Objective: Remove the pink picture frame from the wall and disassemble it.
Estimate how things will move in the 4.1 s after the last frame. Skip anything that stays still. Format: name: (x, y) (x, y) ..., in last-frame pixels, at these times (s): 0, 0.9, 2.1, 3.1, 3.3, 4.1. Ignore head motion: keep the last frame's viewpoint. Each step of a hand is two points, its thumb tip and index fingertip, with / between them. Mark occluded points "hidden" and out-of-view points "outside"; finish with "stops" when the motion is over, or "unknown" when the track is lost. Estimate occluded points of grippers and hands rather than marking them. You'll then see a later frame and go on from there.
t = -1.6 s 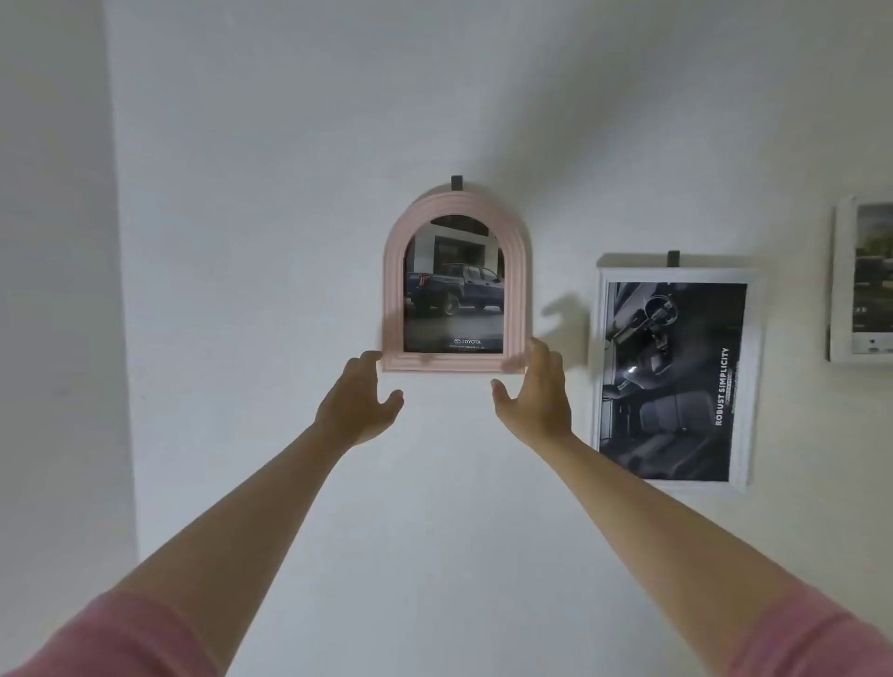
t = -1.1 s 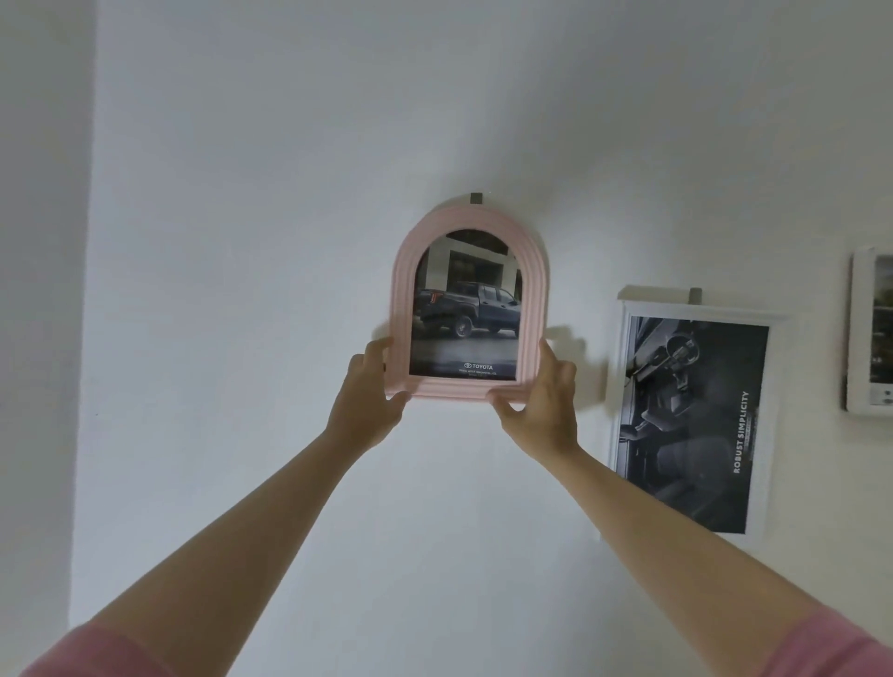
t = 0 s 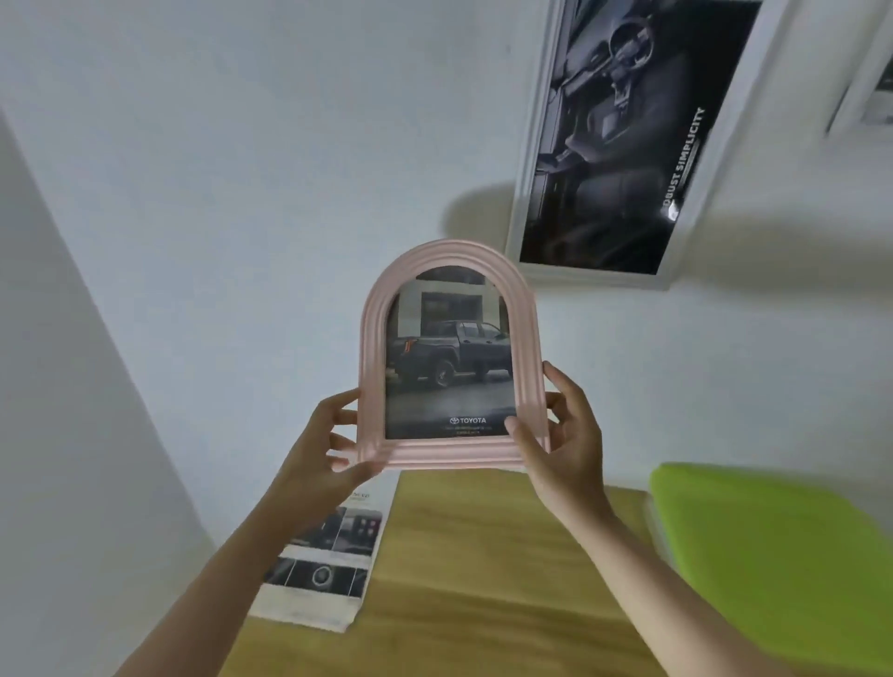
pink arched picture frame: (449, 357) (540, 589) outside outside stops
dark pickup truck picture with pale back: (448, 355) (541, 587) hidden hidden hidden hidden
left hand: (393, 459)/(365, 391) (568, 562)/(555, 522) outside outside stops
right hand: (510, 422)/(537, 367) (557, 668)/(563, 592) outside/(585, 664) (495, 598)/(504, 559) (495, 599)/(506, 558) (498, 606)/(507, 558)

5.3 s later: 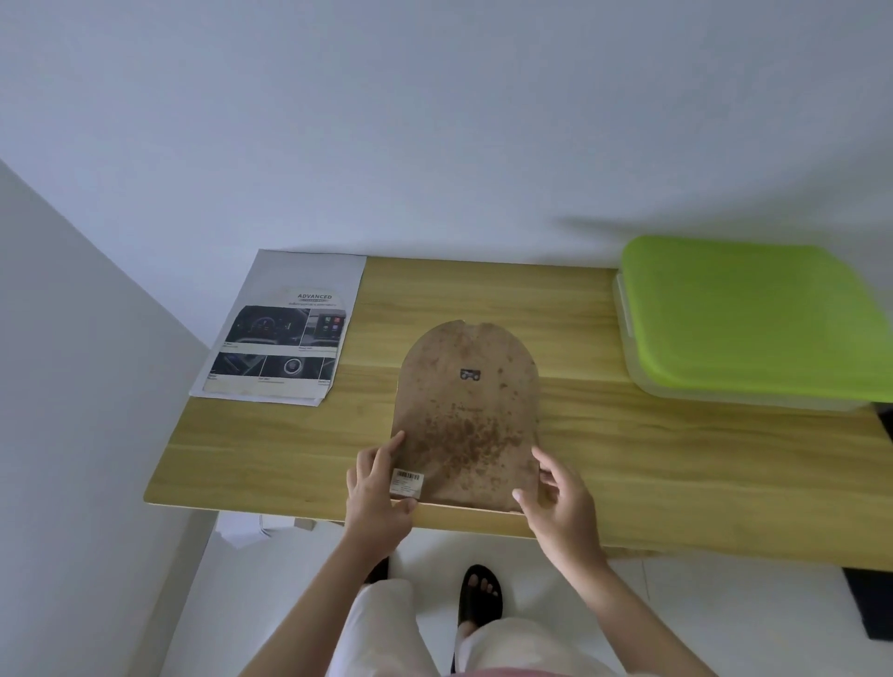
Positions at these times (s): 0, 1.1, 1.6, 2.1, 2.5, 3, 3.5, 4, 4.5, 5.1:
brown arched backing board: (466, 417) (496, 394) (549, 425) (559, 425) stops
dark pickup truck picture with pale back: hidden (400, 394) (400, 394) (400, 394) (400, 394) (405, 388) (404, 379) (509, 408) (700, 498) (705, 481)
left hand: (408, 500)/(401, 431) (462, 481)/(433, 410) (499, 489)/(491, 451) (435, 453)/(433, 423) (371, 428)/(350, 388) (371, 429)/(352, 389) (369, 426)/(348, 385) (446, 417)/(438, 381) (655, 503)/(640, 468) (681, 500)/(651, 455)
right hand: (517, 494)/(529, 451) (563, 451)/(569, 410) (607, 498)/(613, 464) (554, 444)/(559, 419) (452, 378)/(465, 355) (445, 376)/(467, 354) (449, 362)/(453, 326) (563, 395)/(575, 365) (760, 481)/(768, 457) (768, 463)/(775, 440)

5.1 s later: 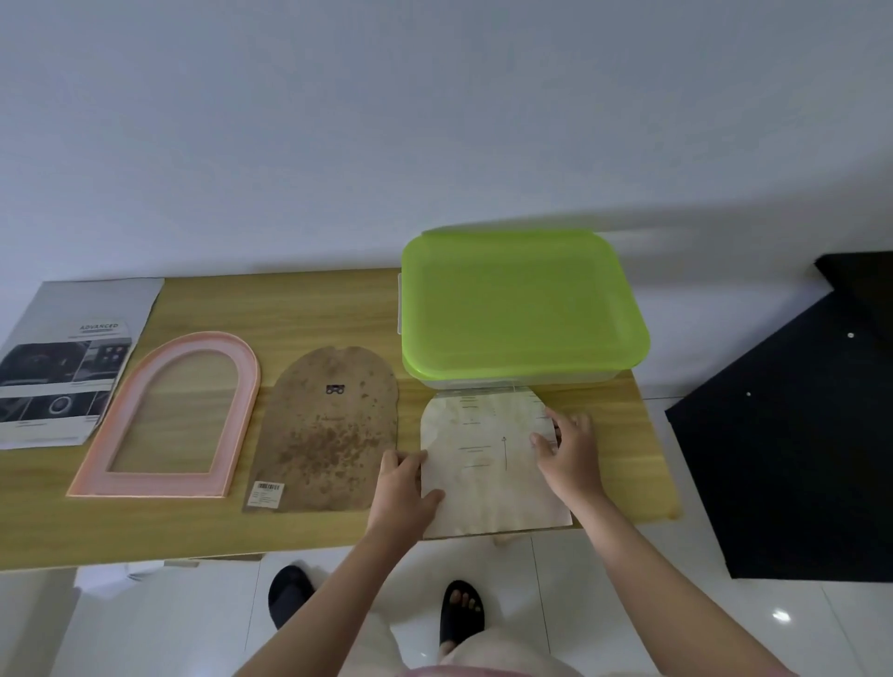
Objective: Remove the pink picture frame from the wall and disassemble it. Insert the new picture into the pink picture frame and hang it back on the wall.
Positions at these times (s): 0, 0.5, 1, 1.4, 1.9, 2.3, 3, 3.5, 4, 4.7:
silver truck picture with dashboard photos on back: (56, 381) (56, 381) (56, 381) (56, 381) (56, 381) (57, 382) (69, 384) (158, 422) (168, 417) (155, 414)
left hand: (440, 489)/(422, 447) (428, 479)/(415, 445) (170, 446)/(168, 423) outside (3, 422)/outside (14, 425)/outside outside (89, 463)/(98, 439) (100, 465)/(113, 436) (137, 451)/(136, 434)
right hand: (535, 439)/(546, 417) (524, 433)/(538, 412) (275, 401)/(283, 384) (104, 391)/(116, 370) (84, 357)/(127, 309) (94, 370)/(113, 319) (131, 337)/(128, 302) (204, 392)/(225, 345) (205, 398)/(239, 360) (263, 397)/(297, 369)

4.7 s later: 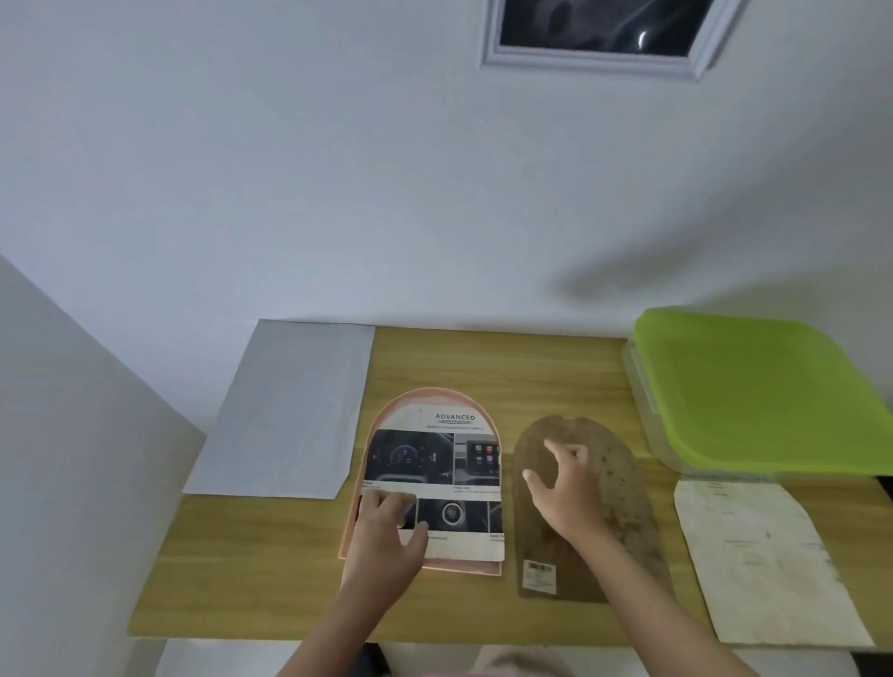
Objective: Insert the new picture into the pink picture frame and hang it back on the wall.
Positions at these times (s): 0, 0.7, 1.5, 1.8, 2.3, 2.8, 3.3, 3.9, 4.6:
brown arched backing board: (587, 510) (587, 510) (512, 490) (438, 478) (430, 479) (430, 478) (432, 477) stops
left hand: (426, 519)/(419, 500) (562, 552)/(526, 520) (460, 525)/(442, 492) (382, 509)/(370, 481) (364, 515)/(362, 488) (363, 513)/(362, 476) (371, 520)/(366, 472) (372, 531)/(367, 466) (374, 534)/(368, 469)
right hand: (526, 468)/(547, 440) (633, 543)/(648, 502) (556, 514)/(581, 470) (476, 498)/(507, 458) (468, 517)/(493, 472) (469, 519)/(489, 472) (470, 547)/(489, 464) (469, 548)/(492, 460) (473, 542)/(494, 466)

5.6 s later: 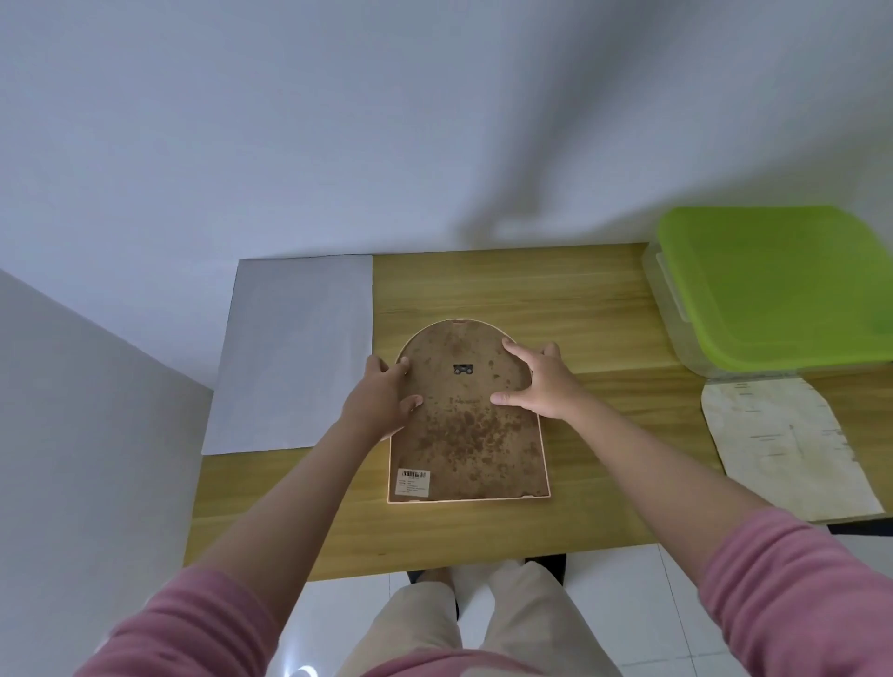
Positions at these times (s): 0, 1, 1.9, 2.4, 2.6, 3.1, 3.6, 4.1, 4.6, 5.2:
pink arched picture frame: (467, 412) (467, 412) (486, 392) (501, 272) (489, 260) (470, 271) outside hidden hidden hidden
brown arched backing board: (467, 412) (467, 412) (485, 389) (511, 259) hidden hidden hidden hidden hidden hidden
silver truck picture with dashboard photos on back: hidden hidden hidden hidden (486, 250) (466, 265) outside hidden hidden hidden
left hand: (420, 394)/(404, 355) (419, 398)/(416, 336) (419, 424)/(419, 384) (469, 341)/(468, 289) (479, 356)/(483, 310) (421, 331)/(394, 277) (306, 185)/(206, 34) unknown
right hand: (490, 398)/(506, 338) (490, 403)/(492, 330) (510, 399)/(547, 358) (504, 269)/(542, 185) (489, 260)/(528, 183) (554, 263)/(580, 198) outside unknown

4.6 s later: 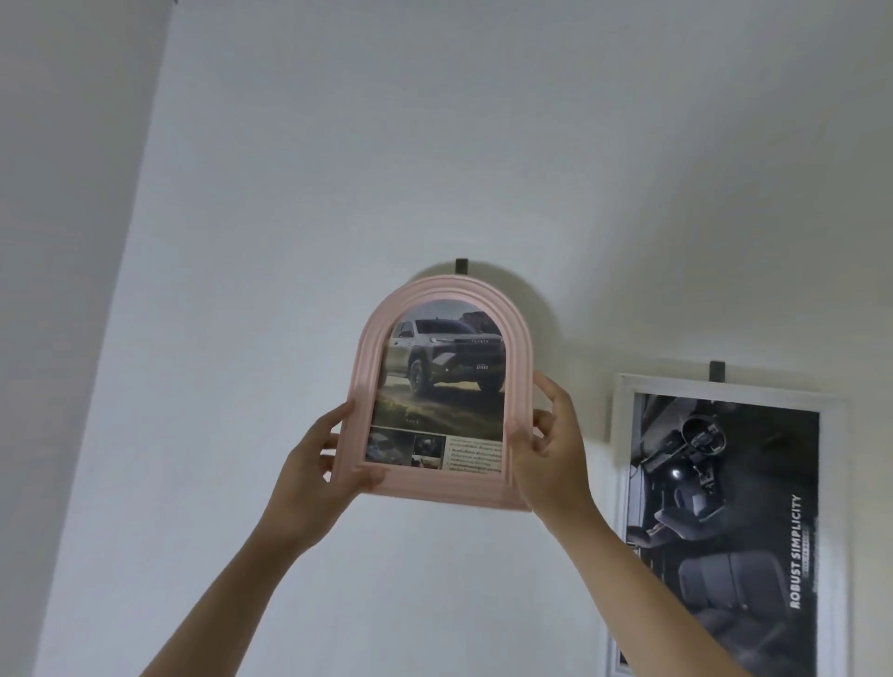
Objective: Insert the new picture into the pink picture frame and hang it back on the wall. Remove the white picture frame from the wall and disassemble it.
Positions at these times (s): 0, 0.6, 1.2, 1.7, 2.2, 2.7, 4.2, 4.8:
white rectangular picture frame: (726, 537) (726, 537) (726, 537) (726, 537) (726, 537) (739, 540) outside outside
left hand: (385, 470)/(359, 403) (391, 454)/(364, 385) (383, 473)/(363, 413) (415, 591)/(382, 525) (612, 668)/(575, 586) (625, 638)/(612, 561) outside outside
right hand: (510, 419)/(525, 373) (511, 411)/(529, 365) (504, 453)/(522, 411) (512, 544)/(544, 492) (783, 662)/(824, 603) (811, 654)/(846, 585) outside outside

